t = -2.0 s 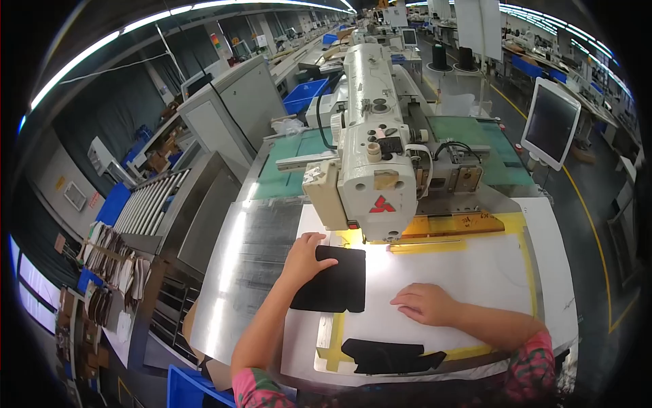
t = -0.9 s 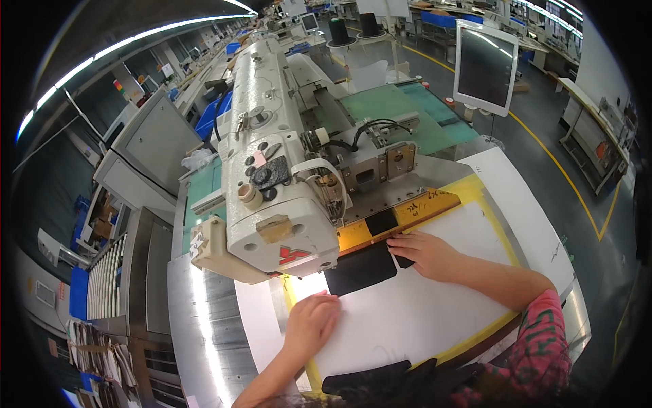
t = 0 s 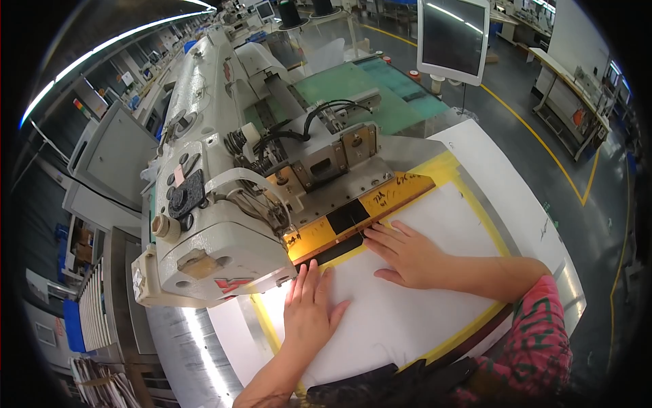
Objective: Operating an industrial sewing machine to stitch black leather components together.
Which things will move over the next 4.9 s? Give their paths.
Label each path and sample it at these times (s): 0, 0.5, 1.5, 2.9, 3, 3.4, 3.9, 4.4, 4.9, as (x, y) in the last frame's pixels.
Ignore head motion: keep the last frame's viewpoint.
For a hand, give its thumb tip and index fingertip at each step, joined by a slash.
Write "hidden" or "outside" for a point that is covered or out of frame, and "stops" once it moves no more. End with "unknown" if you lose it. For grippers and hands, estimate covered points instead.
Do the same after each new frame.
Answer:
black shaped leather piece with tab: (357, 384) (357, 384) (357, 384) (357, 384) (357, 384) (357, 384) (365, 380) (370, 361) (359, 354)
black shaped leather piece with tab: (385, 384) (385, 384) (385, 384) (385, 384) (385, 384) (385, 384) (386, 381) (376, 363) (376, 356)
left hand: (345, 301)/(327, 269) (343, 300)/(326, 272) (341, 301)/(325, 273) (341, 300)/(323, 275) (342, 300)/(323, 275) (339, 300)/(321, 276) (336, 395)/(324, 386) (336, 382)/(334, 374) (327, 359)/(308, 340)
right hand: (376, 276)/(370, 239) (379, 275)/(370, 243) (373, 280)/(370, 247) (374, 277)/(372, 245) (374, 278)/(372, 246) (374, 276)/(369, 247) (381, 262)/(373, 238) (375, 313)/(363, 305) (380, 341)/(366, 332)

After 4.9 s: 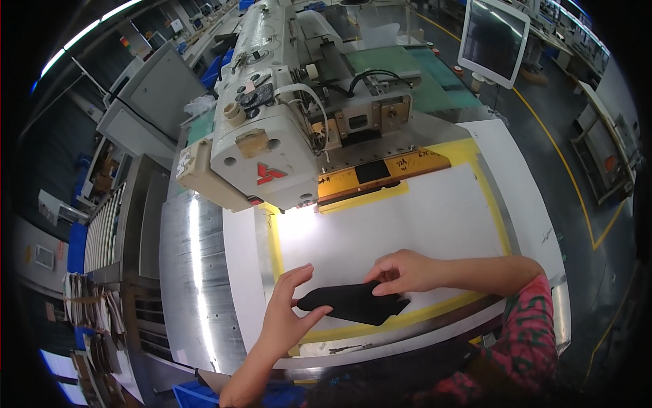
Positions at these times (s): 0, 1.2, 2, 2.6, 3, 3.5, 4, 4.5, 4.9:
black shaped leather piece with tab: (352, 302) (375, 317) (366, 316) (506, 282) (374, 245) (377, 238) stops
black shaped leather piece with tab: (367, 308) (355, 330) (350, 325) (406, 340) (378, 334) stops
left hand: (322, 297)/(310, 272) (360, 299)/(358, 278) (349, 297)/(343, 281) (382, 356)/(402, 333) (361, 298)/(362, 287) (355, 254)/(347, 221) (352, 254)/(341, 220) stops
right hand: (375, 295)/(363, 285) (368, 297)/(363, 287) (362, 288)/(354, 280) (536, 227)/(538, 214) (366, 214)/(366, 208) (359, 203)/(359, 197) (352, 202)/(356, 194) (356, 201)/(358, 191) (356, 195)/(360, 187)

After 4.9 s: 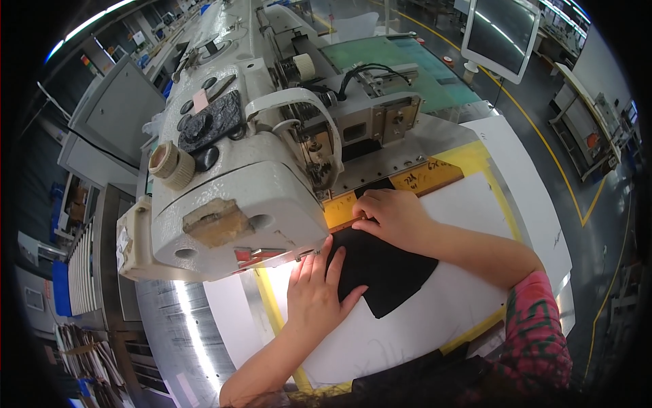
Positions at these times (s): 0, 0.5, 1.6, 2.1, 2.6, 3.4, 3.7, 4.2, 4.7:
black rounded leather panel: (374, 215) (374, 215) (374, 215) (374, 215) (374, 215) (374, 215) (374, 215) (376, 214) (387, 211)
black shaped leather piece with tab: (382, 271) (380, 272) (375, 273) (375, 272) (373, 270) (374, 269) (372, 269) (371, 271) (367, 273)
right hand: (357, 222)/(362, 212) (370, 265)/(361, 239) (367, 269)/(357, 235) (383, 266)/(377, 229) (382, 267)/(377, 230) (388, 265)/(380, 228) (386, 265)/(380, 228) (383, 267)/(376, 228) (383, 268)/(376, 232)

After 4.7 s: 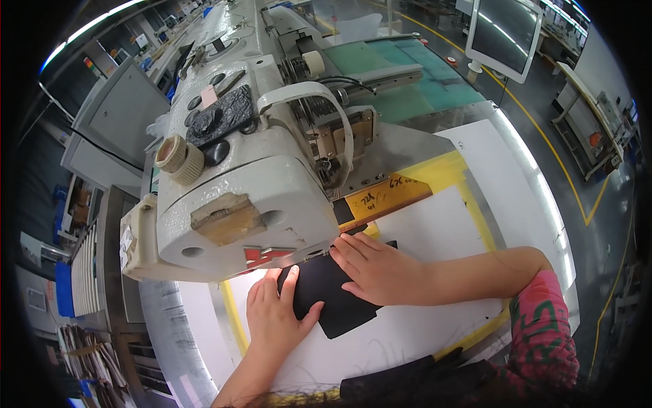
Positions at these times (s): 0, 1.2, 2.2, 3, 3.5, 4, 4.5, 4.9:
black shaped leather piece with tab: (327, 291) (323, 283) stops
left hand: (316, 304)/(294, 269) (366, 275)/(370, 260) (359, 274)/(357, 243) (364, 276)/(357, 242) (361, 271)/(351, 237) (362, 283)/(356, 245) (363, 275)/(356, 243) (361, 284)/(354, 247)
right hand: (345, 287)/(337, 251) (362, 238)/(357, 230) (358, 227)/(360, 222) (380, 248)/(368, 236) (378, 255)/(361, 239) (379, 238)/(371, 230) (355, 227)/(357, 218) (366, 235)/(356, 226)

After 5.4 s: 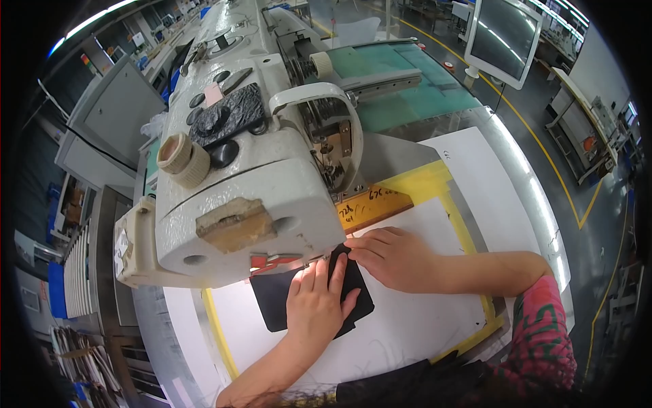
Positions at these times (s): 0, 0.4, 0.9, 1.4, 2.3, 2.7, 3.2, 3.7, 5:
black shaped leather piece with tab: (307, 290) (305, 291) (305, 291) (302, 290) (301, 291) (299, 294) (298, 278) (302, 274) (518, 335)
black shaped leather piece with tab: (391, 378) (391, 378) (391, 378) (391, 378) (391, 378) (391, 378) (369, 382) (337, 357) (321, 340)
left hand: (352, 292)/(342, 255) (352, 291)/(342, 256) (353, 291)/(342, 258) (352, 289)/(339, 257) (345, 289)/(335, 255) (349, 301)/(340, 284) (350, 384)/(351, 361) (319, 355)/(323, 335) (291, 342)/(295, 332)
right hand: (367, 260)/(357, 248) (364, 264)/(351, 250) (364, 262)/(353, 249) (362, 262)/(352, 249) (353, 257)/(353, 249) (364, 283)/(362, 274) (329, 313)/(309, 299) (345, 293)/(325, 278) (527, 318)/(527, 317)

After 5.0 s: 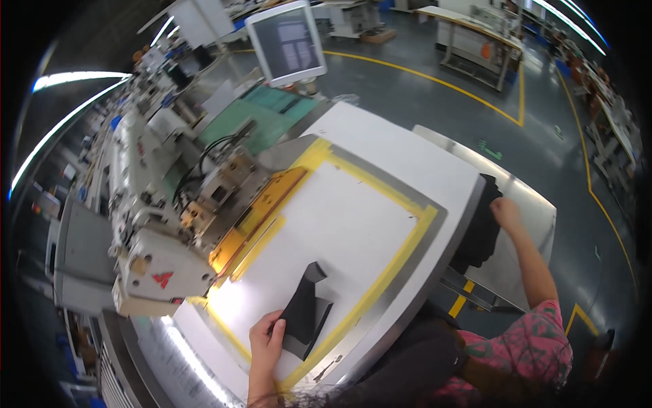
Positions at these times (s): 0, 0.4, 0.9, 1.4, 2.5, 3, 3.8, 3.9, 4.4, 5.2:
black shaped leather piece with tab: (305, 314) (323, 337) (326, 330) (326, 330) (304, 327) (295, 329) (303, 338) (302, 343) (315, 345) (315, 345)
brown cardboard piece: hidden hidden outside outside (440, 313) hidden hidden hidden hidden hidden
left hand: (279, 324)/(279, 315) (290, 363)/(281, 353) outside outside (311, 341)/(304, 310) (301, 332)/(292, 307) (305, 347)/(294, 325) (312, 354)/(296, 329) outside outside
right hand: (486, 205)/(488, 205) (392, 181)/(388, 179) (288, 287)/(285, 287) (286, 285)/(285, 285) (453, 312)/(449, 313) (415, 281)/(411, 283) (444, 295)/(439, 302) (453, 299)/(448, 304) (313, 276)/(318, 275) (290, 314)/(291, 311)

